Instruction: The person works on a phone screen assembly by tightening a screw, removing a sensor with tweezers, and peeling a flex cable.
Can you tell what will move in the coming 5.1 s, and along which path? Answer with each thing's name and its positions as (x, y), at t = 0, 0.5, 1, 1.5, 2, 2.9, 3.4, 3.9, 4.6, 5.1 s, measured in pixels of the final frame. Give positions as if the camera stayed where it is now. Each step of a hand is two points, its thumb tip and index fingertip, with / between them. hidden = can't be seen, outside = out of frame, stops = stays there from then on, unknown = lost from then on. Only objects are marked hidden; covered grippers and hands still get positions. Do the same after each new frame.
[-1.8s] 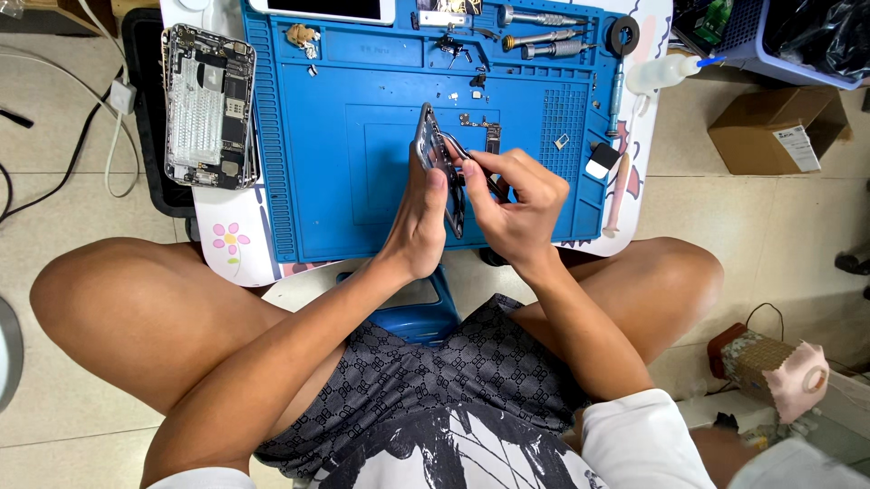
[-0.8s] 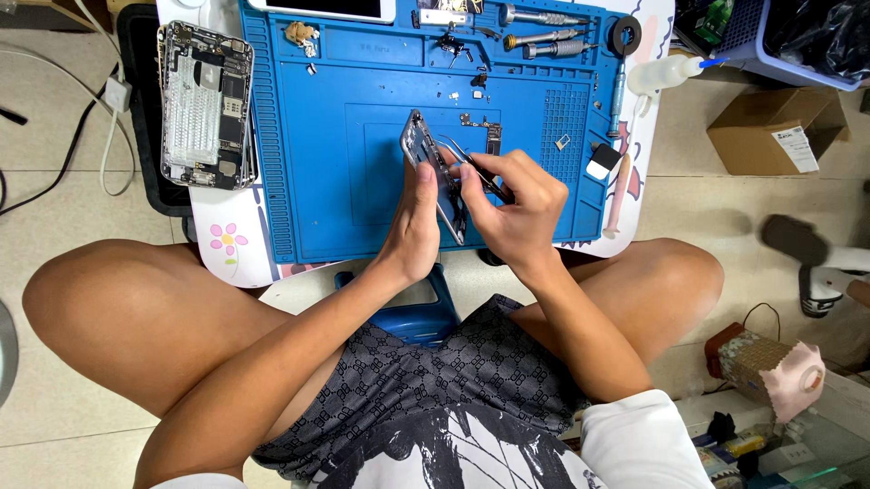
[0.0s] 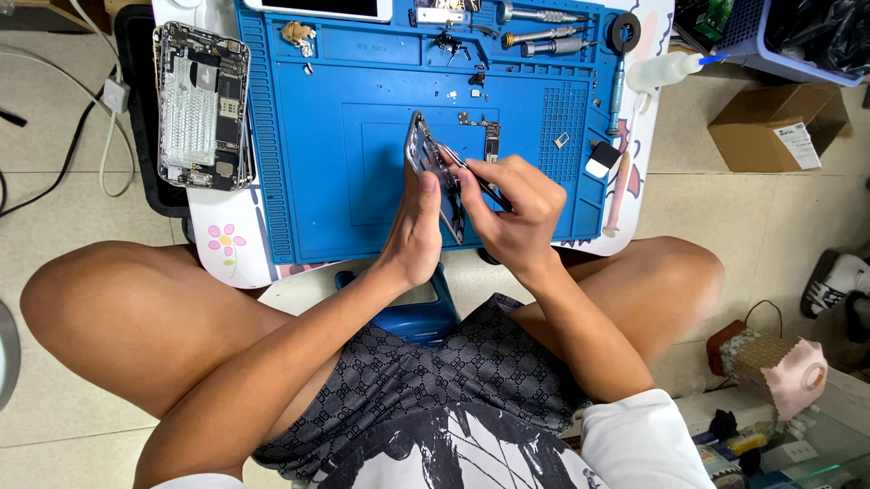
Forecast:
silver phone rear housing: (435, 171) (434, 166) (437, 162) (440, 165) (442, 164) (415, 181) (412, 179) (413, 180) (417, 183) (419, 185)
black curved tweezers: (480, 181) (474, 183) (481, 185) (484, 189) (486, 190) (466, 201) (466, 193) (490, 165) (494, 182) (490, 188)
left hand: (431, 174)/(448, 139) (443, 181)/(425, 127) (468, 196)/(427, 126) (470, 201)/(437, 132) (472, 202)/(434, 128) (431, 155)/(441, 138) (437, 149)/(441, 138) (436, 148)/(439, 138) (439, 153)/(444, 144) (442, 156)/(448, 148)
right hand: (465, 165)/(461, 162) (466, 169)/(460, 170) (470, 170)/(464, 171) (471, 173)/(465, 176) (474, 172)/(465, 174) (473, 187)/(463, 186) (475, 192)/(469, 189) (498, 178)/(497, 169) (481, 175)/(477, 166) (478, 180)/(476, 175)

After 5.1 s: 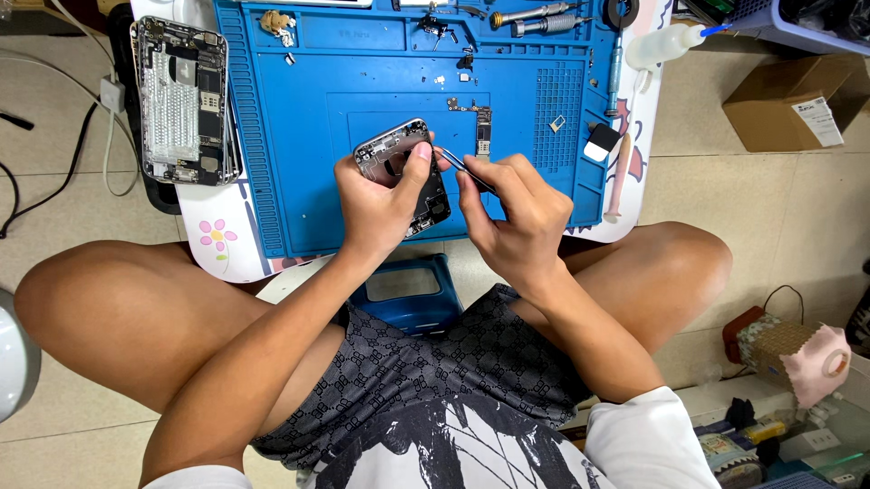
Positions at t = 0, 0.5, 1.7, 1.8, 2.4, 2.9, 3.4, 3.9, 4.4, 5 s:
left hand: (427, 145)/(434, 136) (436, 150)/(439, 138) (433, 158)/(431, 151) stops
right hand: (464, 168)/(461, 163) (469, 177)/(463, 173) (466, 183)/(461, 183) (466, 183)/(460, 182) (465, 177)/(461, 175) stops

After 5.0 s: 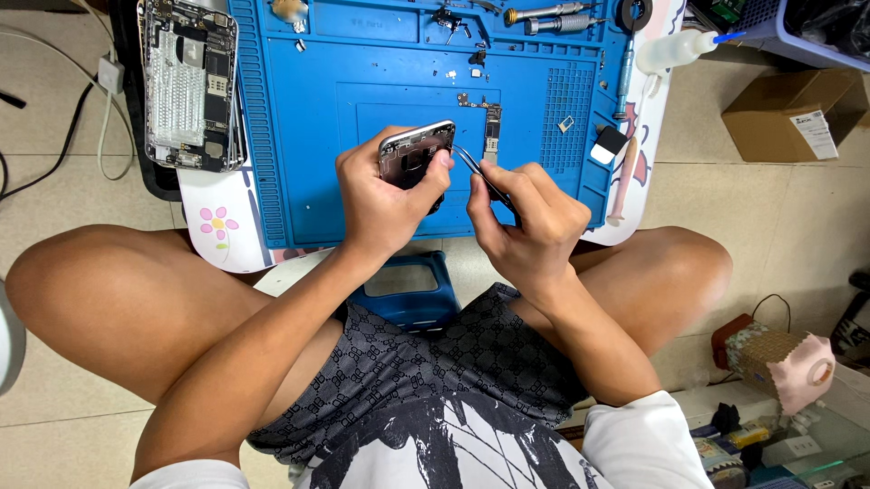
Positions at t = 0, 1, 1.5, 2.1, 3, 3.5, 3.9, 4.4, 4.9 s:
silver phone rear housing: (417, 163) (411, 170) (411, 170) (410, 168) (406, 167) (405, 168) (405, 167) (415, 168) (430, 177)
black curved tweezers: (491, 182) (483, 176) (486, 174) (491, 173) (555, 106) (544, 121) (536, 132) stops
small black flex cable: (449, 20) (449, 20) (449, 20) (449, 20) (449, 20) (439, 20) outside (496, 103) (454, 151)
left hand: (445, 145)/(443, 148) (443, 149)/(434, 155) (445, 148)/(434, 159) (446, 145)/(434, 158) (415, 143)/(410, 113) (410, 150)/(410, 124) (415, 147)/(410, 120) (419, 147)/(417, 110) (437, 167)/(442, 126)
right hand: (480, 173)/(477, 170) (469, 165)/(466, 165) (470, 163)/(467, 163) (476, 163)/(474, 161) (532, 72)/(527, 68) (453, 6)/(459, 4) outside (508, 94)/(510, 93) (467, 152)/(460, 148)

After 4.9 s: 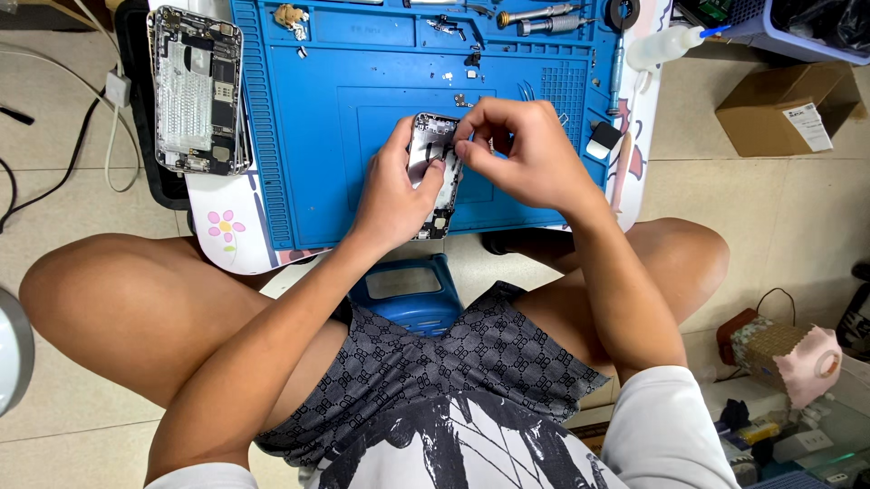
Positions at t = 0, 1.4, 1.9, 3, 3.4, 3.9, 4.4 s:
silver phone rear housing: (431, 175) (433, 179) (436, 182) (421, 188) (423, 187) (420, 192) (422, 195)
small black flex cable: (454, 145) (443, 143) (452, 159) (445, 164) hidden hidden hidden
left hand: (437, 165)/(441, 125) (440, 162)/(443, 138) (442, 181)/(452, 145) (435, 160)/(426, 173) (432, 149)/(424, 165) (428, 149)/(424, 165) (429, 157)/(434, 151)
right hand: (466, 148)/(459, 144) (453, 128)/(468, 121) (463, 140)/(469, 134) (449, 157)/(443, 153) (452, 161)/(442, 143) (441, 161)/(440, 136) (446, 155)/(438, 141)

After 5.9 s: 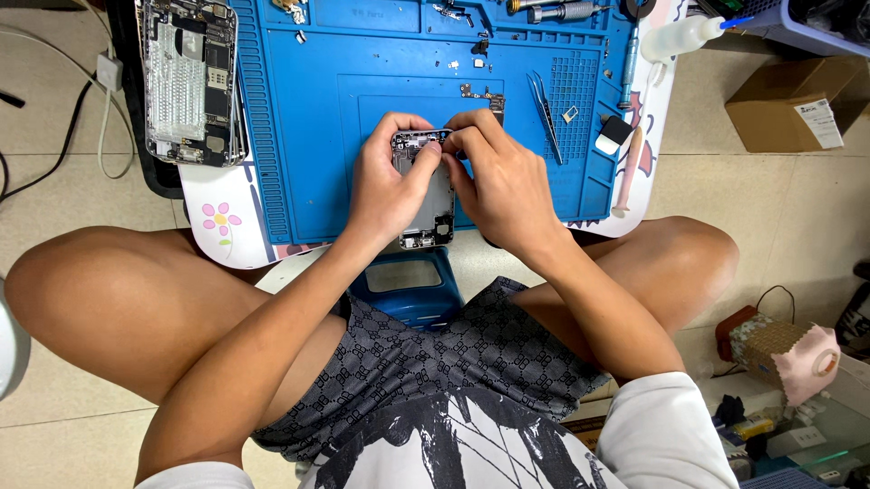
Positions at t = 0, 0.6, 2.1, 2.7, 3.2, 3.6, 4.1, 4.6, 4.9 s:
left hand: (434, 148)/(432, 131) (435, 144)/(441, 130) (439, 154)/(443, 149) (447, 159)/(452, 152) (438, 164)/(441, 160) (446, 165)/(448, 161) (445, 170)/(446, 165) (415, 137)/(422, 128) (422, 140)/(422, 130)
right hand: (450, 152)/(452, 159) (456, 156)/(459, 164) (455, 151)/(457, 143) (461, 158)/(463, 152) (453, 167)/(454, 159) (456, 170)/(457, 161) (452, 172)/(458, 163) (455, 160)/(446, 136) (445, 170)/(444, 154)

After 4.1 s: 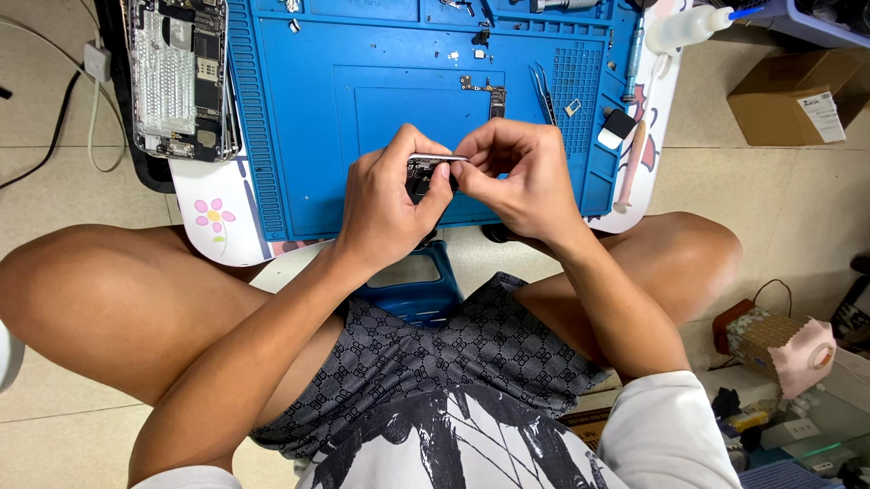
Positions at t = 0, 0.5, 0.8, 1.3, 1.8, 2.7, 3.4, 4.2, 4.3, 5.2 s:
silver phone rear housing: (431, 190) (410, 187) (409, 187) (407, 187) (407, 184) (411, 175) stops
left hand: (443, 164)/(445, 160) (413, 130)/(419, 121) (420, 134)/(419, 123) (411, 137)/(411, 133) (409, 136)/(409, 130) (423, 136)/(418, 113) (434, 140)/(415, 112) (431, 146)/(415, 121) (432, 149)/(418, 124) (432, 149)/(420, 130)
right hand: (450, 166)/(456, 158) (453, 154)/(444, 130) (443, 164)/(442, 148) (435, 173)/(436, 153) (440, 169)/(441, 153) (442, 154)/(442, 140) (445, 154)/(443, 144) (445, 162)/(437, 157) stops

